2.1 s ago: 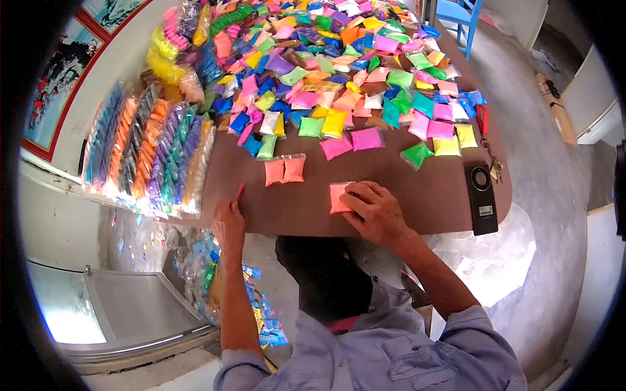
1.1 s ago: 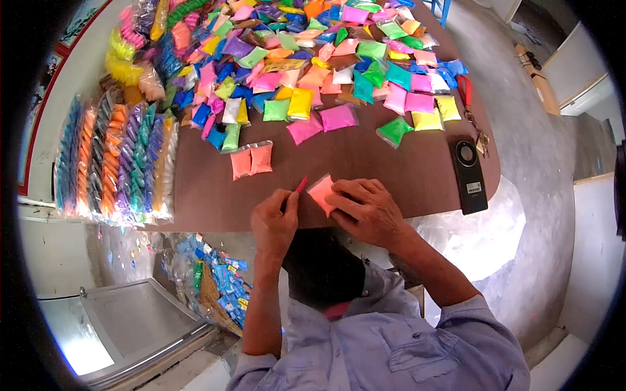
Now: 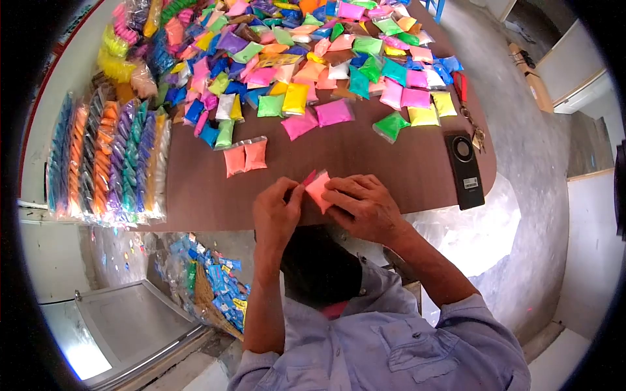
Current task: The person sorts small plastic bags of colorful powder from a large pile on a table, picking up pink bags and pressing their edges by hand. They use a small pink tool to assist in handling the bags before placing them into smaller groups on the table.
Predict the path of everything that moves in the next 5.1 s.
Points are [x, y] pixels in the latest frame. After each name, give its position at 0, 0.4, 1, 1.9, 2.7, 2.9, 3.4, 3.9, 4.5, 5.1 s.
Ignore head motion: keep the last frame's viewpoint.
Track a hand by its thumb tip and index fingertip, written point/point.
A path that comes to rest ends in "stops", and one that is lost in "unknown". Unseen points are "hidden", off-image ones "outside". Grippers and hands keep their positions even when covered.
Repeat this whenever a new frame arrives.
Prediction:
small pink plastic tool: [304, 184] [318, 186] [310, 193] [307, 177] [312, 191] [302, 184] [297, 198] [287, 203] [288, 210] [282, 214]
left hand: [302, 186]/[298, 186] [313, 188]/[309, 188] [306, 197]/[303, 197] [304, 178]/[299, 180] [306, 196]/[304, 196] [297, 190]/[293, 190] [292, 205]/[289, 207] [287, 212]/[283, 213] [287, 220]/[284, 221] [282, 224]/[278, 226]

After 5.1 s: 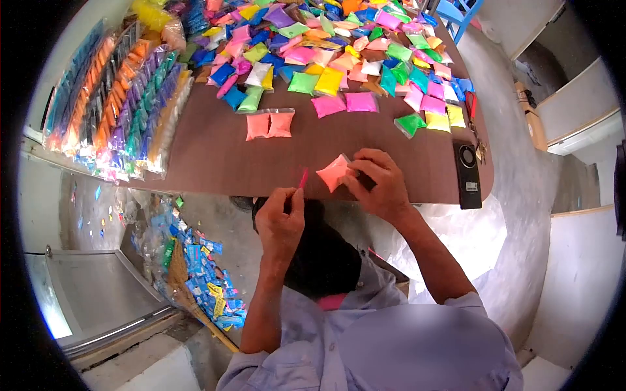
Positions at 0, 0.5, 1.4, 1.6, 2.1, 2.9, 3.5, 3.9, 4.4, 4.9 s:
small pink plastic tool: [302, 182] [308, 185] [309, 168] [326, 171] [303, 175] [323, 170] [301, 170] [297, 182] [314, 184] [333, 183]
salmon-pink powder bag: [335, 173] [334, 172] [333, 172] [336, 171] [333, 173] [333, 173] [332, 172] [333, 175] [351, 187] [348, 186]
left hand: [300, 192]/[294, 194] [307, 194]/[303, 194] [305, 175]/[301, 177] [321, 175]/[316, 177] [298, 185]/[293, 187] [316, 177]/[311, 179] [297, 176]/[292, 180] [292, 191]/[287, 195] [310, 195]/[304, 197] [327, 186]/[321, 188]
right hand: [349, 180]/[350, 165] [338, 182]/[336, 160] [335, 182]/[340, 164] [334, 181]/[341, 163] [343, 176]/[346, 167] [342, 172]/[343, 160] [341, 174]/[344, 167] [333, 200]/[332, 177] [361, 183]/[364, 175] [353, 197]/[360, 190]

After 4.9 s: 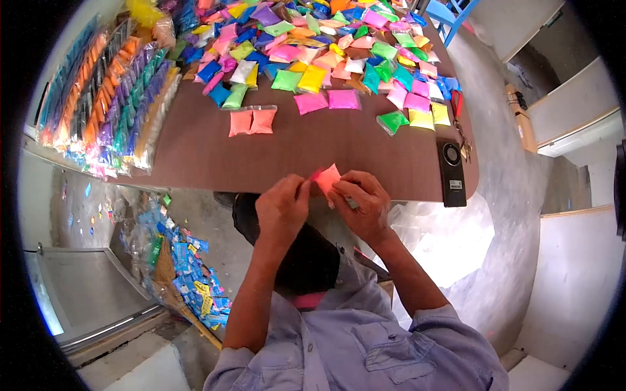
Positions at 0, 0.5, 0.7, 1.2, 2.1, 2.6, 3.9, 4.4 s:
small pink plastic tool: [312, 179] [328, 169] [285, 157] [188, 139] stops
salmon-pink powder bag: [329, 183] [331, 183] [329, 183] [332, 183] [236, 122] stops
left hand: [306, 182]/[300, 184] [320, 172]/[316, 169] [279, 164]/[275, 161] [186, 145]/[185, 148] stops
right hand: [332, 193]/[339, 186] [335, 193]/[340, 186] [334, 195]/[341, 186] [321, 196]/[335, 174] [243, 119]/[228, 116] [245, 122]/[223, 113] [338, 115]/[338, 103] [388, 94]/[394, 81]

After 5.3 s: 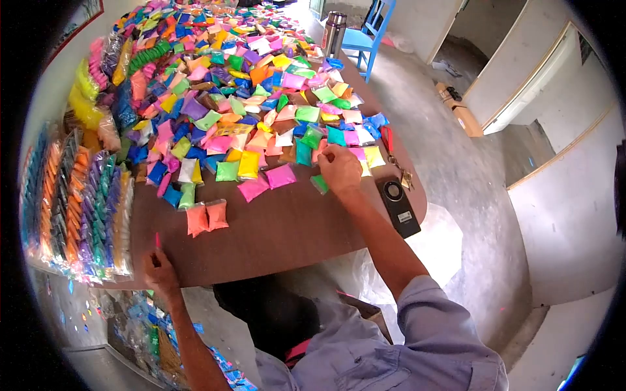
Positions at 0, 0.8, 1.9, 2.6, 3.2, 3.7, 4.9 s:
small pink plastic tool: [158, 244] [166, 255] stops
salmon-pink powder bag: [321, 152] [284, 248] [278, 257] [281, 254] [281, 251] [283, 248] [287, 237]
left hand: [156, 249]/[155, 252] [261, 253]/[250, 240] [278, 248]/[278, 247] [281, 249]/[277, 247] [287, 253]/[284, 252] [288, 255]/[282, 247] [284, 255]/[280, 256]
right hand: [319, 155]/[326, 155] [297, 242]/[295, 237] [289, 248]/[281, 239] [285, 246]/[283, 237] [288, 244]/[284, 240] [291, 241]/[289, 236] [298, 237]/[294, 237]

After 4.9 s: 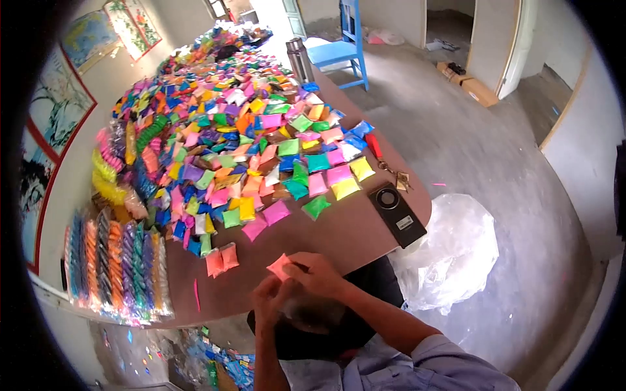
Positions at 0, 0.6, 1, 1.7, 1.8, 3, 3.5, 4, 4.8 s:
salmon-pink powder bag: [281, 267] [283, 268] [279, 275] [285, 282] [285, 281] [283, 278] stops

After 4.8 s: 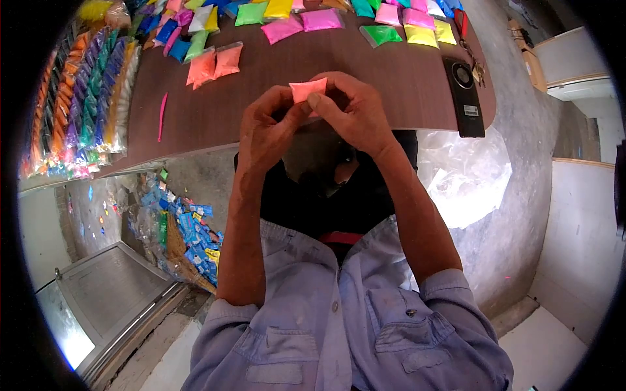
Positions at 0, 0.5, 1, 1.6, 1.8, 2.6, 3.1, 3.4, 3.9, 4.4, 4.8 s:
salmon-pink powder bag: [308, 96] [310, 98] [311, 102] [311, 103] [309, 105] [309, 109] [310, 111] [311, 110] [309, 102] [311, 100] [313, 93]
left hand: [311, 104]/[306, 100] [306, 100]/[304, 96] [306, 99]/[304, 93] [302, 97]/[302, 92] [301, 94]/[302, 91] [302, 97]/[303, 94] [303, 100]/[305, 97] [307, 100]/[306, 96] [312, 106]/[304, 100] stops

